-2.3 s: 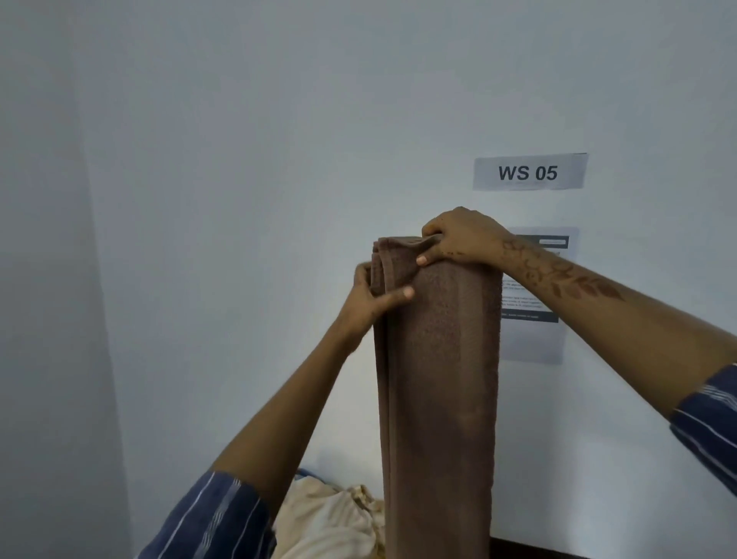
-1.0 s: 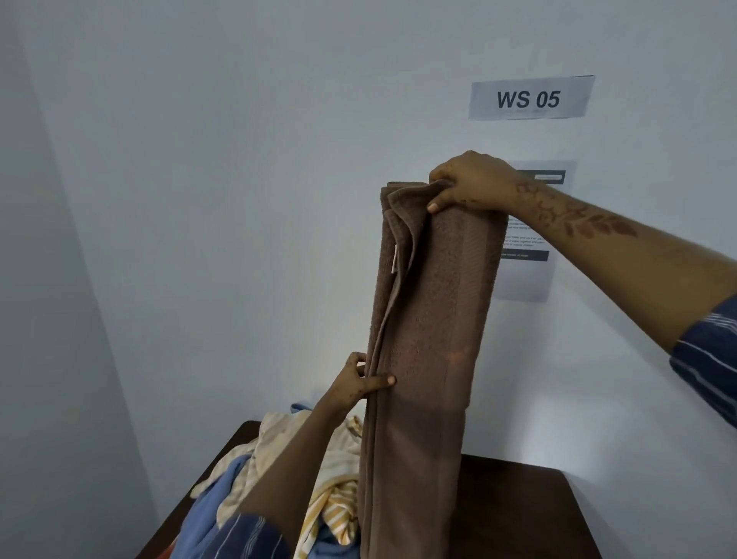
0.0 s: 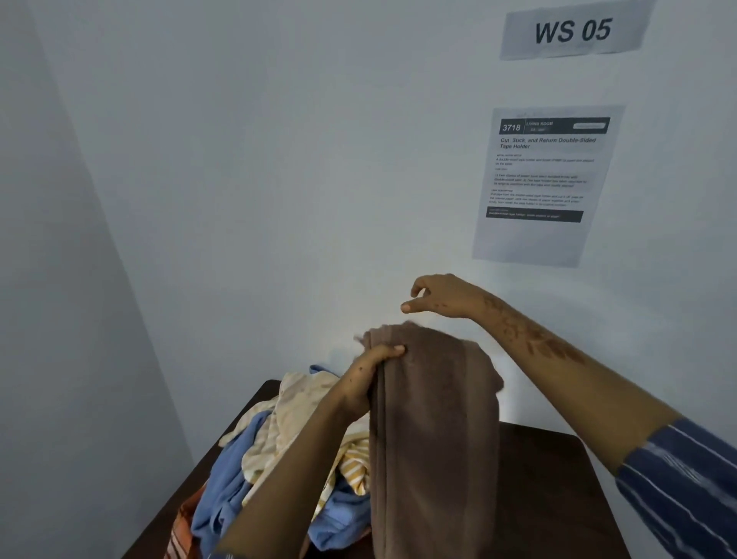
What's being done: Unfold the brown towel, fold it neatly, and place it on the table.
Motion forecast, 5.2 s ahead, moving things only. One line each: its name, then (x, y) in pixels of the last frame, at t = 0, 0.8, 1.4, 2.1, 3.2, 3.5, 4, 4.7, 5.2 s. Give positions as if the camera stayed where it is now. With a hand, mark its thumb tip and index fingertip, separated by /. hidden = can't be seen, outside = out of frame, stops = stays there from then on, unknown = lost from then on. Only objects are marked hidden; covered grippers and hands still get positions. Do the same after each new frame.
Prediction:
brown towel: (434, 426) (364, 408) (371, 410) (366, 425) (345, 439) (384, 432) (507, 507) (531, 546) outside
left hand: (408, 346)/(410, 346) (336, 309)/(341, 314) (351, 353)/(314, 300) (344, 356)/(345, 317) (347, 373)/(318, 312) (374, 485)/(354, 421) (488, 537)/(483, 511) outside/(467, 558) outside
right hand: (400, 307)/(413, 299) (409, 304)/(411, 287) (410, 353)/(397, 311) (408, 356)/(395, 320) (359, 366)/(359, 340) (378, 371)/(372, 343) (495, 403)/(496, 368) (567, 552)/outside outside

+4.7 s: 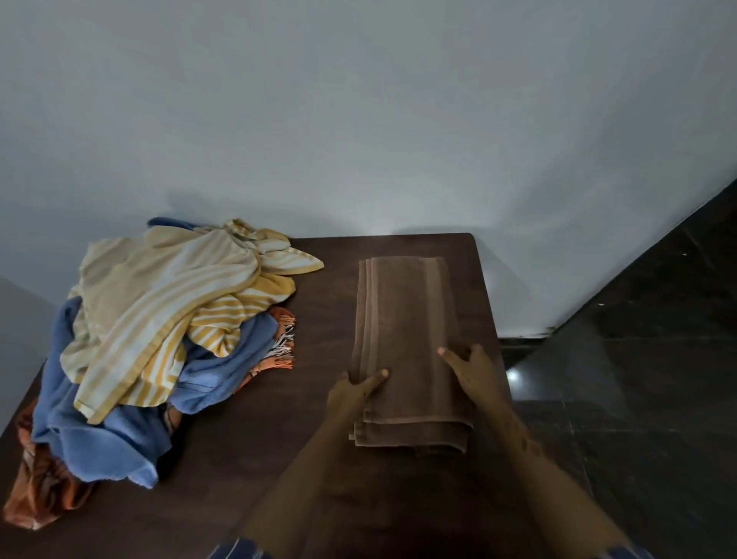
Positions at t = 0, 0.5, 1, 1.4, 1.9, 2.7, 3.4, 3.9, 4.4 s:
brown towel: (408, 349) (412, 364) (402, 358) (390, 363) (366, 362) (321, 441) (332, 430) (323, 452) (338, 459)
left hand: (388, 367)/(351, 370) (384, 392)/(355, 389) (409, 420)/(386, 374) (333, 369)/(333, 362) (168, 291)/(178, 297) (146, 422)/(127, 414) (169, 456)/(151, 481) (111, 464)/(100, 460) (131, 485)/(111, 494)
right hand: (438, 348)/(461, 350) (446, 399)/(466, 387) (425, 370)/(419, 370) (416, 408)/(454, 399) (532, 364)/(543, 362) (485, 374)/(485, 373) (477, 429)/(498, 442) (519, 420)/(527, 419) (531, 457)/(566, 471)

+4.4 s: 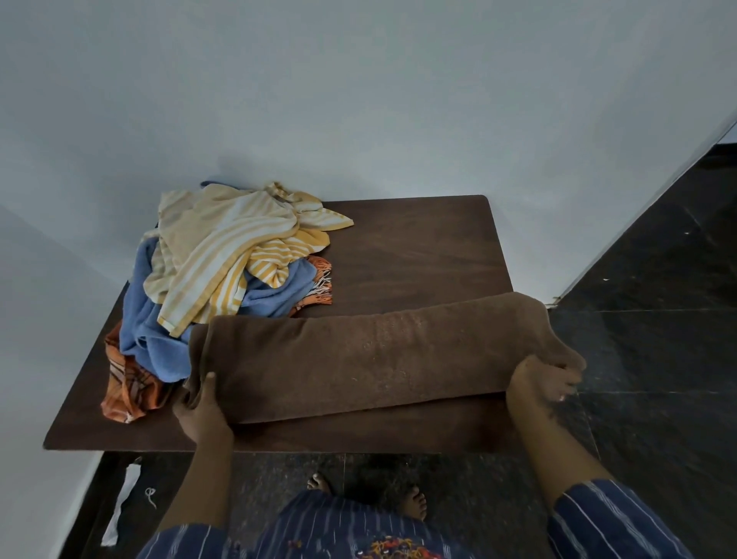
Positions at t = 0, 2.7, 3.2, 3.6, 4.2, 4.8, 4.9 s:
brown towel: (378, 361) (388, 350) (399, 346) (351, 368) (291, 361) (294, 373) (296, 371)
left hand: (211, 376)/(192, 389) (230, 412)/(219, 384) (385, 321)/(389, 331) (312, 292)/(352, 309) (223, 345)/(209, 332) (266, 391)/(261, 369) (267, 389)/(262, 368)

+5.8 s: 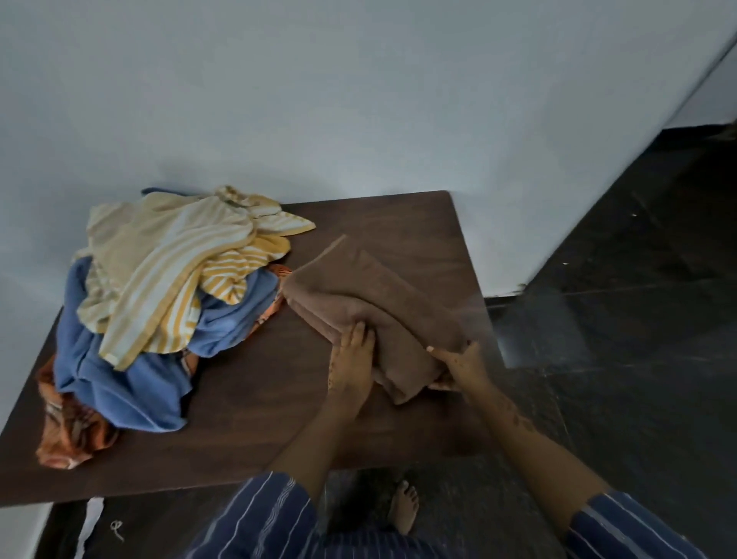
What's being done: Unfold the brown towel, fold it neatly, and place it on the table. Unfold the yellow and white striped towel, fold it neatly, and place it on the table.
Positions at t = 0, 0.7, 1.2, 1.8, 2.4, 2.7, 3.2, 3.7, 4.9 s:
brown towel: (371, 311) (376, 322) (385, 330) (400, 293) (407, 265) (410, 258) (414, 271) stops
yellow and white striped towel: (179, 263) (179, 263) (179, 263) (179, 263) (179, 263) (179, 263) (179, 263) (185, 261) (153, 241)
left hand: (368, 348)/(372, 324) (409, 405)/(401, 402) (356, 339)/(339, 357) (384, 293)/(357, 283) (390, 261)/(371, 241) (385, 290)/(373, 294) (270, 339)/(273, 332) (119, 360)/(102, 342) (106, 255)/(97, 274)
right hand: (424, 349)/(456, 342) (437, 328)/(450, 332) (426, 319)/(441, 307) (433, 299)/(445, 273) (401, 260)/(416, 247) (395, 278)/(406, 271) (329, 349)/(319, 325) (171, 331)/(170, 332) outside/(39, 113)

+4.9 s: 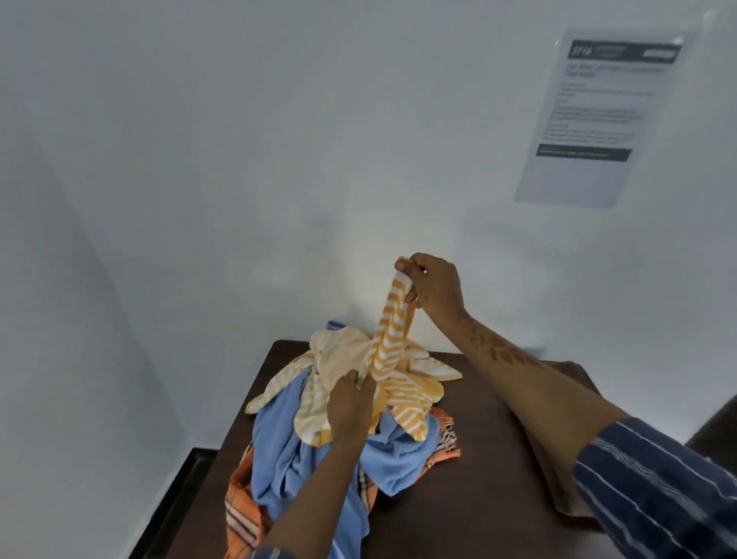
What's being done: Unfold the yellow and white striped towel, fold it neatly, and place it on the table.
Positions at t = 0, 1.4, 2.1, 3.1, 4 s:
yellow and white striped towel: (368, 369) (418, 382) (443, 395) (476, 413) (470, 419)
left hand: (368, 377)/(366, 392) (493, 373)/(486, 364) (513, 393)/(500, 418) (465, 408)/(467, 417) (465, 408)/(466, 416)
right hand: (398, 262)/(407, 282) (506, 397)/(496, 376) (512, 430)/(505, 421) (564, 424)/(565, 424) (599, 482)/(579, 471)

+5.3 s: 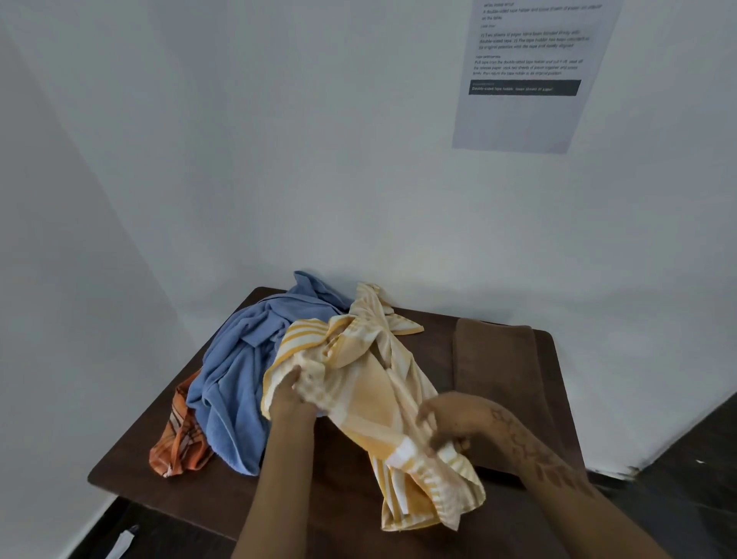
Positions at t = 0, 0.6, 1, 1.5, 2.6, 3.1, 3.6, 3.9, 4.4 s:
yellow and white striped towel: (371, 398) (396, 413) (393, 413) (394, 414) (320, 362) (311, 305) (308, 309) (310, 312) (301, 339)
left hand: (316, 375)/(306, 370) (367, 389)/(368, 395) (356, 388)/(355, 389) (368, 372)/(361, 358) (296, 260)/(295, 248) (285, 242)/(279, 235) (281, 249)/(281, 253) (263, 243)/(266, 247) (280, 253)/(281, 250)
right hand: (425, 447)/(419, 421) (397, 428)/(409, 430) (402, 444)/(404, 442) (414, 395)/(406, 394) (299, 238)/(290, 229) (277, 121)/(269, 117) (288, 124)/(278, 124) (324, 132)/(315, 135) (280, 273)/(279, 259)

